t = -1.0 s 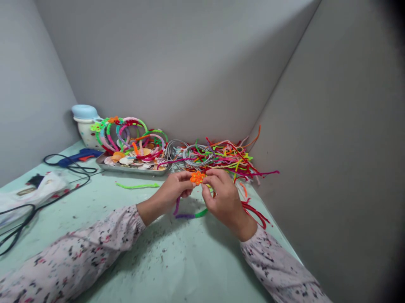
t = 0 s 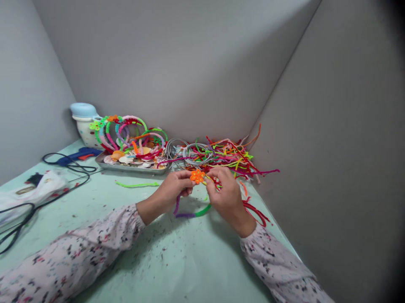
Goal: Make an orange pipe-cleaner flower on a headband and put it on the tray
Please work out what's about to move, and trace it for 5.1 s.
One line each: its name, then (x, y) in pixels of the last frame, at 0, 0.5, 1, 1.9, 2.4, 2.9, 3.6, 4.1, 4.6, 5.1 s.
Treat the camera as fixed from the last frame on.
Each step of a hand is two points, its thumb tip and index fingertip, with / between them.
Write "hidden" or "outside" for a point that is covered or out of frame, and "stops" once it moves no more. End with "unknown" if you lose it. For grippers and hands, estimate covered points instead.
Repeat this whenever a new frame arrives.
left hand: (196, 185)/(196, 182) (192, 184)/(191, 174) (188, 176)/(188, 177) (187, 180)/(189, 174) (188, 180)/(188, 179) (190, 178)/(191, 176) (190, 183)/(194, 185) (189, 186)/(193, 186) stops
right hand: (210, 180)/(207, 176) (206, 181)/(203, 180) (211, 179)/(207, 180) (211, 178)/(207, 180) (210, 178)/(207, 181) (213, 175)/(209, 180) (211, 177)/(206, 181) stops

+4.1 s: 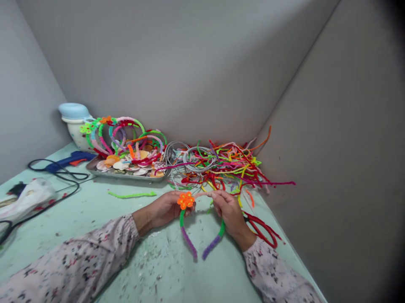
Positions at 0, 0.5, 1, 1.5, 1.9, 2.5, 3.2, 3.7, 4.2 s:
left hand: (188, 204)/(193, 204) (189, 204)/(194, 205) (188, 204)/(193, 206) (186, 185)/(194, 193) (192, 195)/(193, 194) (193, 197)/(192, 195) (192, 193)/(191, 196) (193, 193)/(196, 200) (192, 190)/(193, 196)

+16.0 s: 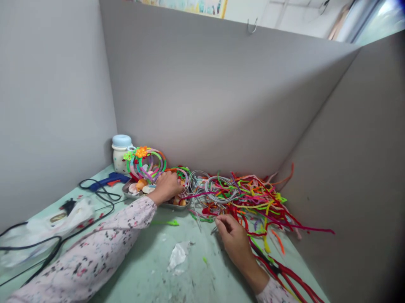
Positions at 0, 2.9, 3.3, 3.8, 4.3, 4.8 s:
bunch of green, red and pink fuzzy headbands: (179, 178) (177, 173) (180, 176) (189, 162) (178, 165) (177, 166)
left hand: (182, 187)/(178, 182) (162, 164)/(168, 160) (161, 167)/(167, 161) (162, 165)/(167, 162) (162, 165)/(161, 158) (163, 166)/(161, 158)
right hand: (219, 220)/(215, 222) (181, 169)/(179, 174) (185, 174)/(186, 178) (193, 163)/(194, 167) (183, 158)/(184, 156) (189, 160)/(191, 162)

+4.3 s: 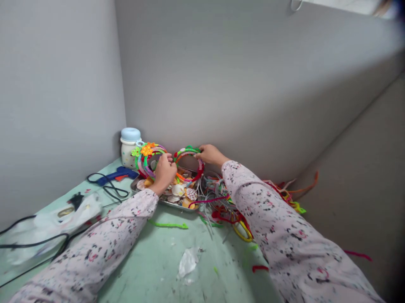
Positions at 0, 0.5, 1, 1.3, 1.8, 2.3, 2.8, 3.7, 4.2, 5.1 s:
thin bare gray headband: hidden hidden hidden hidden hidden hidden hidden (239, 289) outside outside
left hand: (173, 164)/(172, 155) (174, 165)/(172, 156) (206, 178)/(208, 168) (276, 286)/(284, 279) outside outside (246, 281)/(246, 278) (219, 239)/(224, 247) (240, 257)/(233, 265) (241, 265)/(232, 266)
right hand: (196, 158)/(198, 156) (202, 161)/(204, 162) (222, 184)/(220, 181) (264, 245)/(261, 237) (249, 259)/(243, 243) (239, 232)/(238, 216) (258, 238)/(248, 239) (259, 262)/(258, 255) (257, 271)/(250, 276) (275, 253)/(272, 258)

